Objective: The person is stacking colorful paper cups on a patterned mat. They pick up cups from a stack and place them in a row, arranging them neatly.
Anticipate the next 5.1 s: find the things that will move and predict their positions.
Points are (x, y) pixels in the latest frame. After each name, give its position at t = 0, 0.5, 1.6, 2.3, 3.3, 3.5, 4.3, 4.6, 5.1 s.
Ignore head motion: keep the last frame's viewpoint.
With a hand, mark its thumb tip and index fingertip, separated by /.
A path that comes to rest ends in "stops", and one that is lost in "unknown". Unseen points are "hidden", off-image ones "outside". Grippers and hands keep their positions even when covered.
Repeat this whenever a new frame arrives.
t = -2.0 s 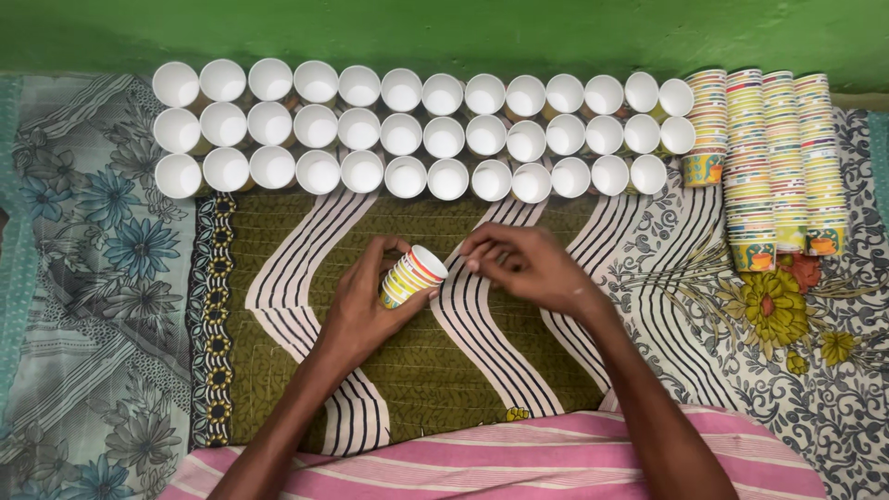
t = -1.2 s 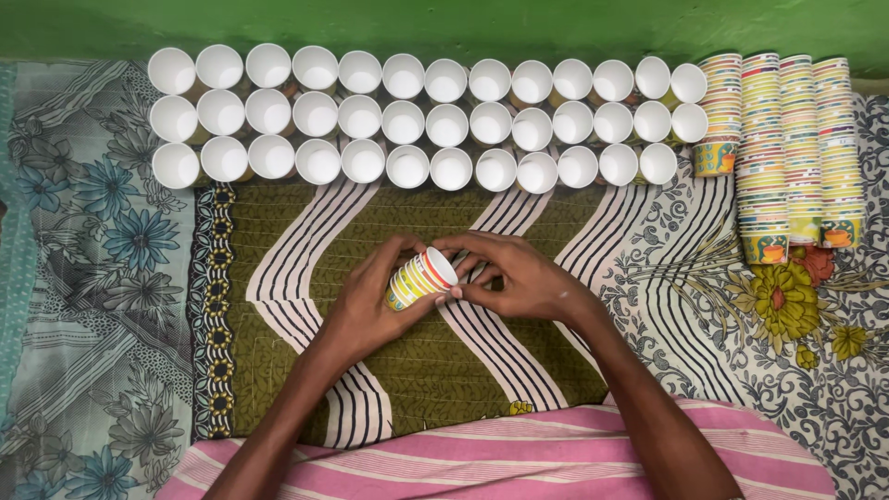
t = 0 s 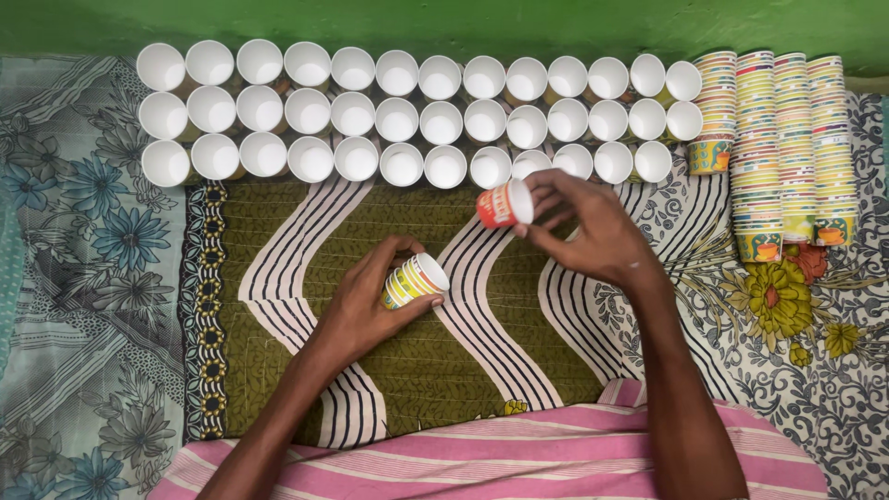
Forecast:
short stack of colorful paper cups: (413, 282) (412, 282) (413, 283) (413, 284) (414, 285) (413, 286) (414, 281) (409, 274) (379, 256)
red paper cup: (504, 204) (649, 141) (686, 174) (684, 169) (686, 159) stops
left hand: (440, 304)/(417, 253) (439, 304)/(417, 254) (439, 307)/(419, 253) (438, 306)/(418, 253) (440, 308)/(420, 254) (440, 307)/(420, 255) (436, 304)/(415, 250) (436, 296)/(409, 241) (403, 256)/(368, 215)
right hand: (523, 232)/(523, 188) (647, 166)/(678, 146) (668, 188)/(709, 185) (665, 191)/(684, 199) (679, 184)/(672, 196) (673, 189)/(673, 197) (681, 179)/(690, 183) (638, 165)/(645, 168) (475, 231)/(471, 229)

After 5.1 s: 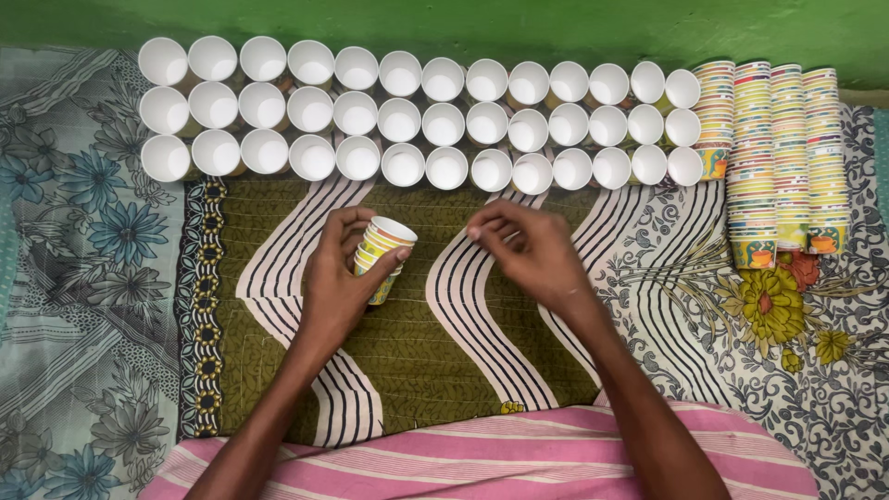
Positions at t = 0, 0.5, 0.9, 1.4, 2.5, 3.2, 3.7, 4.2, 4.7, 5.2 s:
short stack of colorful paper cups: (381, 256) (382, 257) (399, 269) (400, 270) (330, 256) (300, 278) (310, 272) (317, 273) stops
orange paper cup: hidden hidden (415, 250) (430, 242) (766, 230) (709, 229) (702, 227) (702, 225) (697, 223) (695, 220)
left hand: (405, 255)/(370, 215) (400, 251)/(375, 223) (422, 277)/(405, 237) (426, 285)/(407, 240) (332, 233)/(314, 211) (270, 250)/(275, 240) (290, 244)/(290, 231) (300, 246)/(295, 230) (303, 244)/(296, 229) (307, 244)/(303, 230)
right hand: (476, 232)/(472, 230) (435, 249)/(425, 220) (429, 265)/(421, 228) (443, 254)/(442, 213) (738, 212)/(773, 180) (683, 228)/(731, 185) (678, 230)/(730, 182) (672, 235)/(726, 184) (672, 230)/(717, 191) (679, 231)/(715, 196)

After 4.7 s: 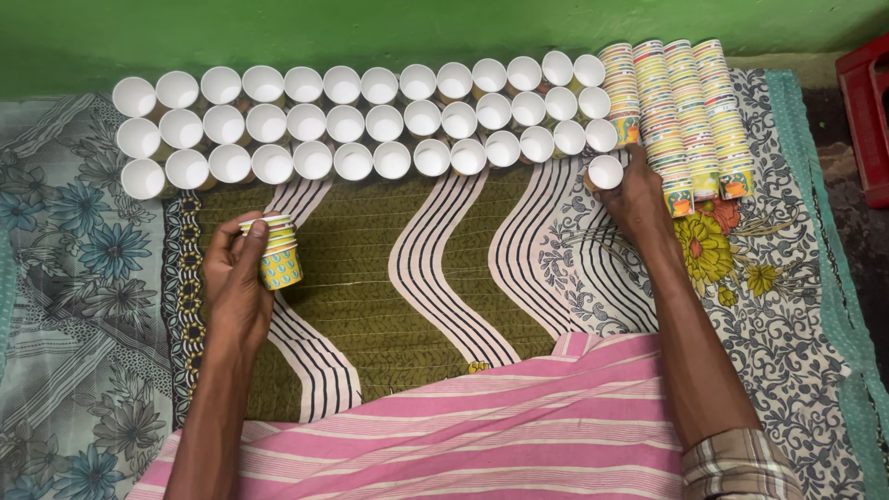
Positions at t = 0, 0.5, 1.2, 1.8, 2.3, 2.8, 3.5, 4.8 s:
short stack of colorful paper cups: (278, 251) (279, 252) (302, 258) (362, 262) (401, 287) (403, 287) (401, 286) (388, 286)
left hand: (260, 225)/(255, 216) (263, 225)/(260, 217) (288, 230)/(293, 225) (388, 271)/(353, 240) (424, 310)/(408, 268) (427, 306)/(408, 264) (426, 305)/(409, 262) (415, 301)/(403, 263)
right hand: (596, 189)/(627, 149) (604, 190)/(629, 155) (636, 175)/(658, 147) (460, 266)/(463, 242) (426, 298)/(421, 264) (421, 299)/(417, 271) (424, 294)/(421, 268) (440, 284)/(434, 259)

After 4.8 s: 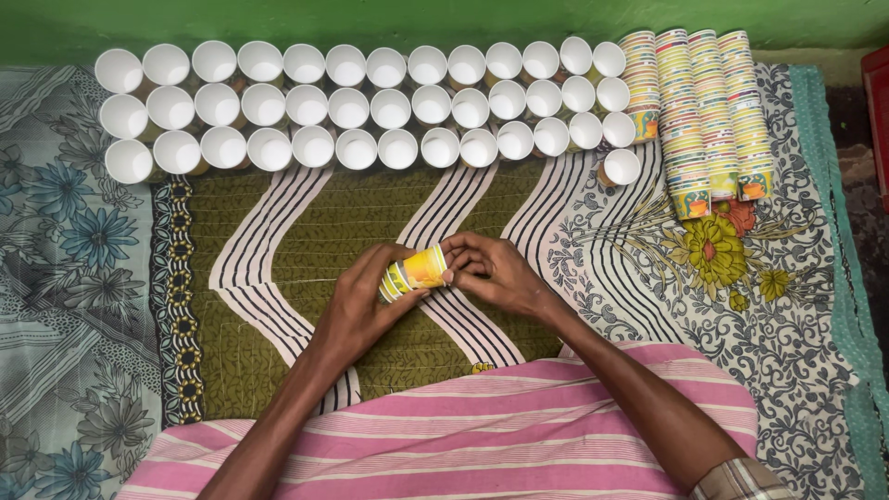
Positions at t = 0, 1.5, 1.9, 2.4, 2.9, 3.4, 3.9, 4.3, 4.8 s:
short stack of colorful paper cups: (396, 282) (371, 254) (358, 239) (366, 248) (370, 253) (366, 260) stops
yellow-orange paper cup: (425, 268) (437, 249) (449, 213) (416, 233) (407, 238) stops
left hand: (424, 298)/(411, 258) (397, 265)/(383, 236) (381, 245)/(363, 224) (391, 262)/(372, 228) (397, 268)/(385, 227) (392, 263)/(387, 247) stops
right hand: (449, 280)/(442, 253) (459, 262)/(453, 236) (471, 232)/(467, 204) (441, 249)/(437, 216) (430, 253)/(426, 224) (435, 249)/(428, 223) stops

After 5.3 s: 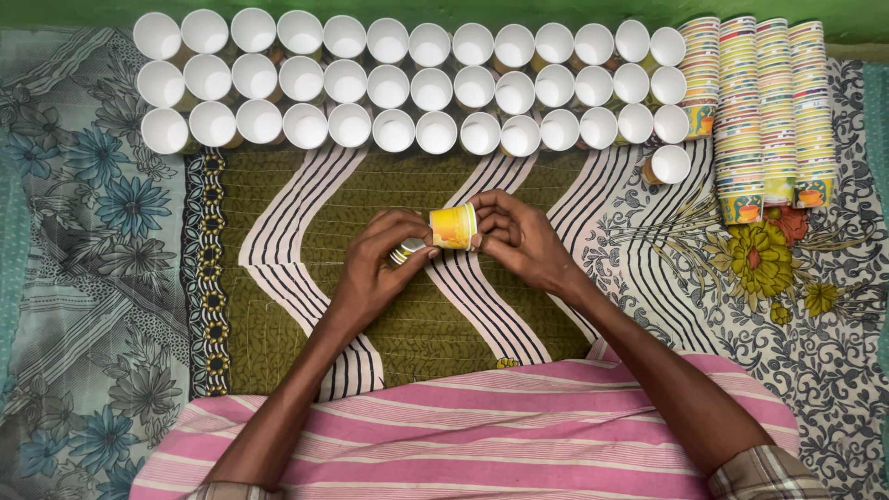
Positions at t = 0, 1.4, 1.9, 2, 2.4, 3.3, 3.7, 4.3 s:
short stack of colorful paper cups: (407, 251) (389, 242) (389, 243) (390, 243) (390, 243) (405, 252) (414, 257) (420, 253)
yellow-orange paper cup: (450, 228) (424, 209) (426, 211) (427, 211) (427, 210) (444, 223) (454, 231) (488, 207)
green paper cup: (472, 226) (560, 170) (625, 168) (625, 169) (630, 165) stops
left hand: (433, 256)/(430, 237) (416, 242)/(410, 230) (417, 244)/(412, 232) (416, 244)/(411, 232) (417, 244)/(411, 231) (432, 257)/(429, 243) (438, 262)/(437, 249) (444, 265)/(439, 243)
right hand: (475, 244)/(468, 211) (580, 192)/(580, 183) (633, 190)/(635, 180) (632, 191)/(636, 182) (634, 186)/(635, 176) (488, 244)/(484, 214) (467, 247)/(457, 228) (493, 227)/(494, 198)

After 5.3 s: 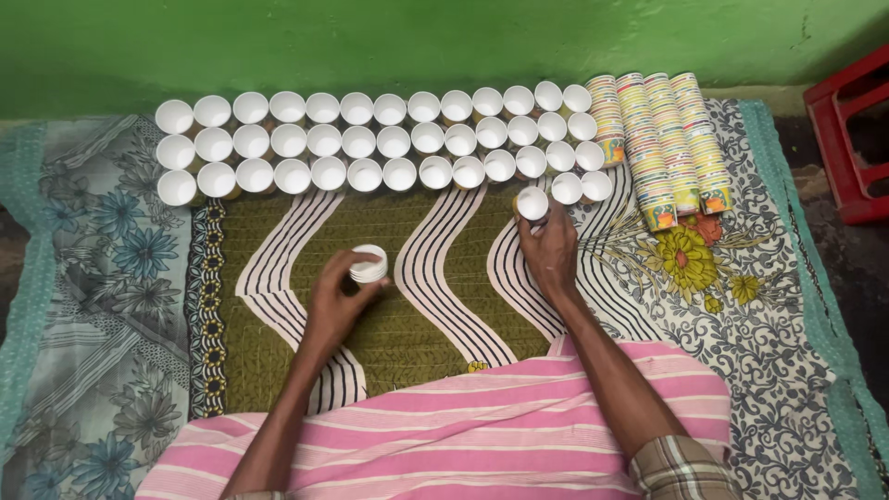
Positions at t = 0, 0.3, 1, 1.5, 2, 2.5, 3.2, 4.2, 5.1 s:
short stack of colorful paper cups: (368, 265) (332, 256) (316, 239) (310, 231) (322, 234) (352, 236) (383, 249) (378, 249) (375, 248)
lime-green patterned paper cup: hidden hidden hidden hidden hidden hidden (387, 239) (423, 214) (500, 197)
left hand: (385, 285)/(377, 262) (352, 270)/(340, 253) (335, 249)/(322, 232) (330, 241)/(317, 226) (341, 245)/(328, 228) (368, 249)/(338, 216) (394, 268)/(374, 227) (390, 265)/(372, 225) (389, 263)/(369, 224)
right hand: (520, 217)/(544, 201) (526, 222)/(535, 223) (505, 238)/(513, 211) (509, 234)/(524, 206) (505, 236)/(519, 216) (454, 251)/(447, 243) (425, 247)/(415, 236) (450, 227)/(445, 220) (508, 213)/(508, 204)

